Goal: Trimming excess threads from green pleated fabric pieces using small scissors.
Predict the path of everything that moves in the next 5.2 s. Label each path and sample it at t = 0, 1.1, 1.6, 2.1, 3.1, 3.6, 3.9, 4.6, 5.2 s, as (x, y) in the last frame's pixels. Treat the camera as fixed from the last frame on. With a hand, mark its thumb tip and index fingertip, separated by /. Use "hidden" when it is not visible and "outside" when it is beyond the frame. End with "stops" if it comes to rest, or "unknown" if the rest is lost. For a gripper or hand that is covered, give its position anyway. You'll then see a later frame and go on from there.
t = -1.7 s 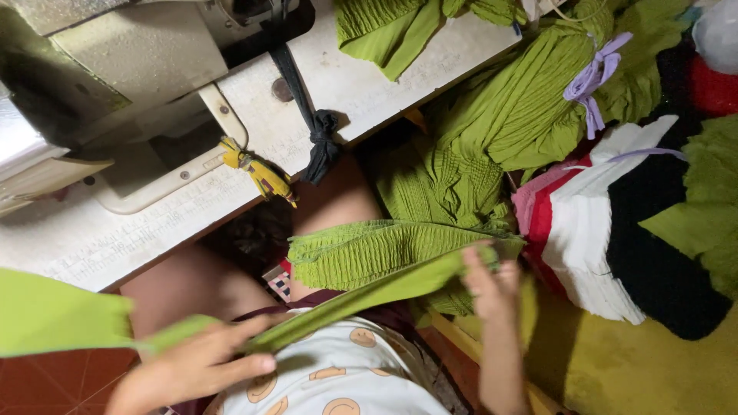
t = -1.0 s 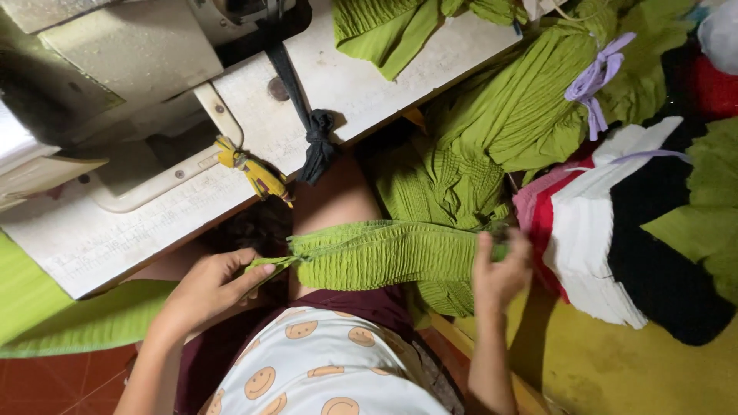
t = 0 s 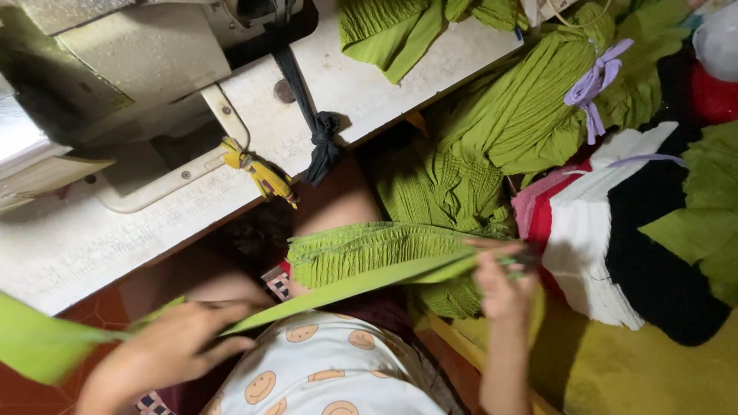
small thread scissors: (513, 264) (307, 272) (395, 295) (557, 268) (337, 278) (486, 268) (562, 279) (316, 273) (413, 281)
green pleated fabric strip: (346, 288) (407, 249) (406, 252) hidden hidden hidden hidden hidden hidden
green pleated fabric strip: (40, 344) (76, 332) (142, 325) (418, 271) (389, 256) (389, 256) (389, 256) hidden hidden
green pleated fabric strip: hidden hidden hidden (70, 316) (121, 308) (339, 307) (412, 283) (411, 252) (404, 251)
green pleated fabric strip: hidden hidden hidden hidden hidden (30, 271) (32, 340) (72, 330) (129, 316)
left hand: (246, 346)/(246, 320) (259, 281)/(259, 292) (307, 336)/(328, 311) (240, 299)/(235, 314) (284, 302)/(273, 315) (217, 365)/(215, 358) (222, 303)/(219, 320) (263, 281)/(258, 293) (292, 360)/(277, 335)
right hand: (487, 257)/(493, 245) (311, 273)/(329, 278) (358, 303)/(356, 296) (536, 264)/(545, 257) (329, 287)/(336, 271) (462, 260)/(462, 273) (551, 262)/(558, 261) (315, 280)/(332, 266) (390, 273)/(379, 276)

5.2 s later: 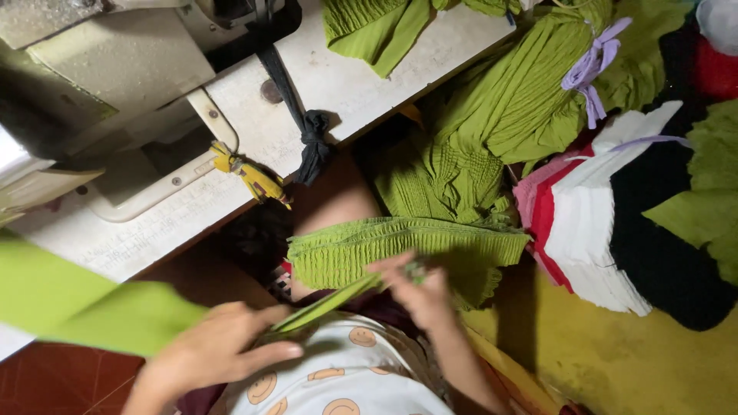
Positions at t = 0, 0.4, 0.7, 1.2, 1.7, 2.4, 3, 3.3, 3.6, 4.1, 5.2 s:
small thread scissors: (414, 272) (568, 265) (497, 249) (316, 277) (469, 276) (451, 267) (353, 307) (490, 284) (375, 331) (521, 265) (342, 269)
green pleated fabric strip: (133, 317) (423, 270) (392, 258) (416, 253) (388, 260) hidden hidden hidden hidden hidden hidden
green pleated fabric strip: hidden (66, 356) (104, 343) (110, 344) (348, 310) (423, 258) (423, 258) (423, 258) (423, 258) hidden hidden
green pleated fabric strip: hidden hidden hidden hidden hidden (106, 330) (123, 330) (124, 336) (178, 320) (401, 272) (421, 257)
green pleated fabric strip: hidden hidden hidden hidden hidden hidden hidden hidden hidden (98, 331) (115, 332)
left hand: (295, 355)/(280, 330) (229, 305)/(222, 326) (259, 280)/(253, 297) (267, 292)/(263, 305) (281, 366)/(272, 325) (251, 283)/(247, 297) (289, 315)/(285, 340) (257, 360)/(264, 357) (321, 360)/(331, 355) (243, 291)/(235, 314) (274, 300)/(265, 318)
right hand: (391, 264)/(379, 268) (551, 253)/(561, 257) (477, 240)/(507, 236) (324, 280)/(335, 281) (446, 273)/(449, 273) (440, 253)/(451, 239) (331, 338)/(318, 285) (453, 291)/(453, 279) (360, 351)/(363, 342) (502, 263)/(507, 265) (340, 273)/(343, 260)

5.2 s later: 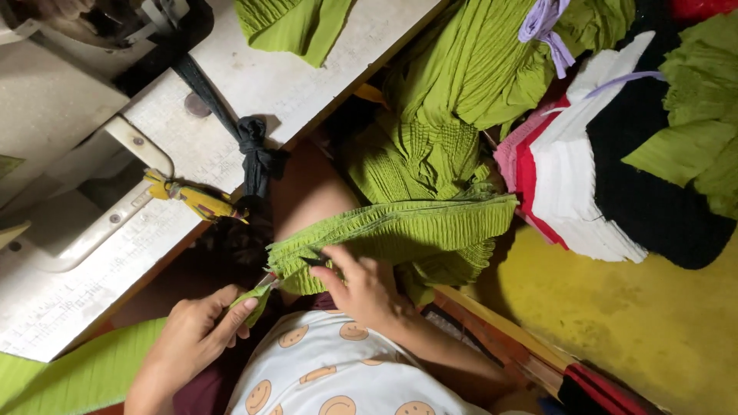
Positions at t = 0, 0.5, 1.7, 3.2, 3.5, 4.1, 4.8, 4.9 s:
small thread scissors: (316, 261) (287, 284) (517, 207) (529, 214) (483, 234) (320, 303) (540, 215) (525, 208)
green pleated fabric strip: (86, 369) (92, 363) (382, 243) hidden hidden hidden hidden hidden
green pleated fabric strip: hidden hidden (88, 363) (392, 247) (382, 242) (382, 242) hidden hidden
green pleated fabric strip: hidden hidden hidden (77, 371) (77, 366) (76, 355) (405, 247) (393, 241)
left hand: (251, 305)/(247, 323) (262, 308)/(259, 328) (234, 295)/(228, 315) (236, 291)/(235, 300) (246, 289)/(242, 292) (279, 318)/(275, 315) (245, 311)/(230, 318) (248, 290)/(236, 286)
right hand: (314, 265)/(316, 251) (288, 284)/(297, 276) (501, 199)/(534, 201) (515, 218)/(521, 210) (417, 229)/(422, 214) (292, 344)/(284, 277) (526, 207)/(540, 202) (511, 198)/(529, 195)

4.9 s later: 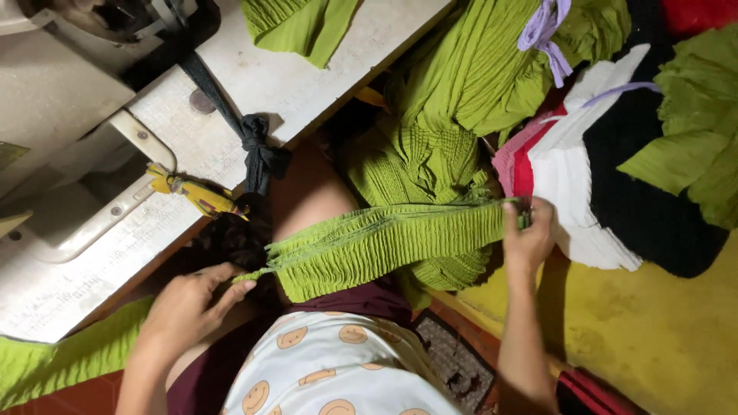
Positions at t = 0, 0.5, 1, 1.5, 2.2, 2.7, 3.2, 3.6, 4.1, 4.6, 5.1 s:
small thread scissors: (524, 214) (286, 276) (396, 283) (543, 226) (284, 282) (445, 258) (535, 218) (447, 239) (309, 273) (448, 266) (558, 231)
green pleated fabric strip: (69, 357) (67, 354) (123, 346) (394, 256) (398, 237) (367, 243) hidden hidden hidden hidden hidden
green pleated fabric strip: hidden hidden hidden (49, 350) (81, 337) (131, 311) (392, 259) (392, 242) (389, 236) (397, 241) hidden
green pleated fabric strip: hidden hidden hidden hidden hidden hidden (53, 356) (65, 340) (67, 342) (318, 299) (405, 264)
left hand: (248, 288)/(236, 284) (263, 302)/(244, 290) (292, 358)/(252, 311) (228, 303)/(237, 299) (262, 303)/(249, 300) (292, 350)/(278, 316) (239, 310)/(236, 301) (265, 298)/(248, 283) (268, 306)/(248, 297) (282, 333)/(267, 299) (181, 329)/(180, 321)
right hand: (510, 204)/(528, 201) (293, 278)/(301, 263) (368, 297)/(353, 292) (524, 219)/(534, 215) (290, 285)/(300, 277) (421, 254)/(412, 253) (520, 212)/(529, 213) (386, 254)/(390, 233) (311, 279)/(311, 270) (416, 259)/(415, 261) (530, 210)/(547, 219)

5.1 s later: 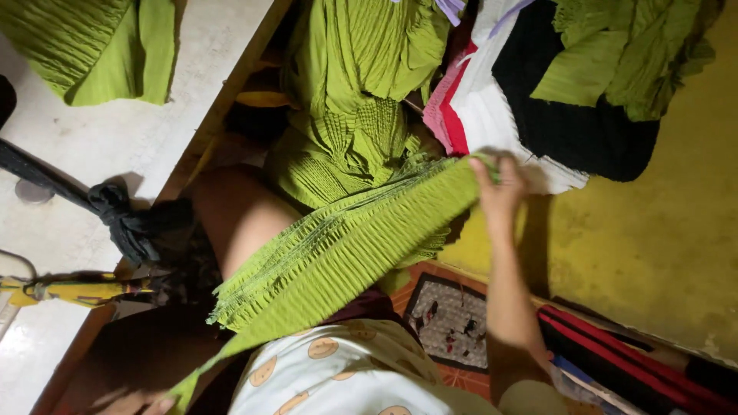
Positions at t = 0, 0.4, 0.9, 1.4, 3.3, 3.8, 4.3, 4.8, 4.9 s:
small thread scissors: (495, 171) (309, 289) (264, 316) (470, 215) (555, 158) (474, 164) (256, 323) (260, 304) (271, 320)
green pleated fabric strip: (357, 251) (334, 242) (334, 242) (334, 242) hidden hidden hidden hidden hidden
green pleated fabric strip: (182, 392) outside outside (327, 316) (346, 225) hidden hidden hidden hidden
green pleated fabric strip: hidden hidden hidden hidden (390, 256) (351, 237) (325, 238) stops
left hand: (148, 394)/(144, 386) (184, 371)/(180, 369) (190, 389)/(184, 408) (120, 408)/(112, 387) unknown
right hand: (462, 158)/(482, 161) (310, 281)/(314, 276) (249, 325)/(254, 317) (440, 225)/(446, 216) (515, 168)/(544, 168) (461, 155)/(471, 150) (261, 331)/(258, 297) (255, 315)/(261, 283) (256, 333)/(264, 299)

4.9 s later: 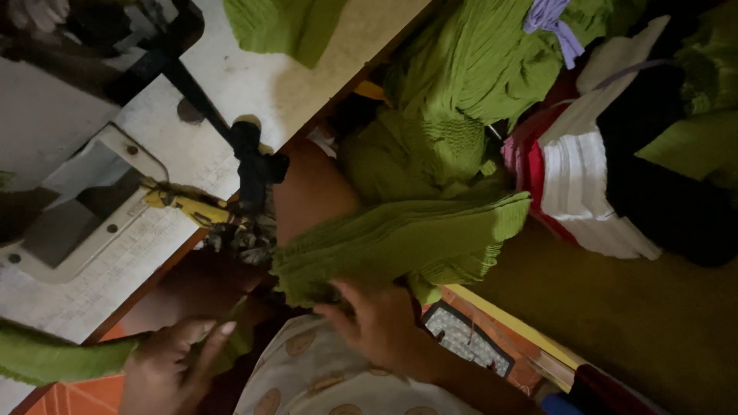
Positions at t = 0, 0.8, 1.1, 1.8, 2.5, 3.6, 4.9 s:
small thread scissors: (334, 299) (435, 244) (602, 222) (368, 273) (326, 319) (509, 209) (603, 239)
green pleated fabric strip: (63, 359) (309, 309) (408, 283) (404, 240) (404, 240) hidden hidden
green pleated fabric strip: hidden hidden hidden (77, 359) (86, 358) (382, 249) (397, 243)
green pleated fabric strip: hidden hidden hidden hidden hidden (74, 362) (389, 324)
left hand: (222, 330)/(216, 338) (230, 362)/(240, 336) (178, 372)/(186, 354) (242, 332)/(240, 315) (253, 356)/(252, 342) (235, 316)/(235, 305) (212, 396)/(210, 386)
right hand: (319, 306)/(333, 278) (425, 252)/(426, 240) (575, 215)/(576, 217) (360, 282)/(370, 250) (306, 355)/(296, 302) (485, 201)/(514, 189) (566, 242)/(574, 238)

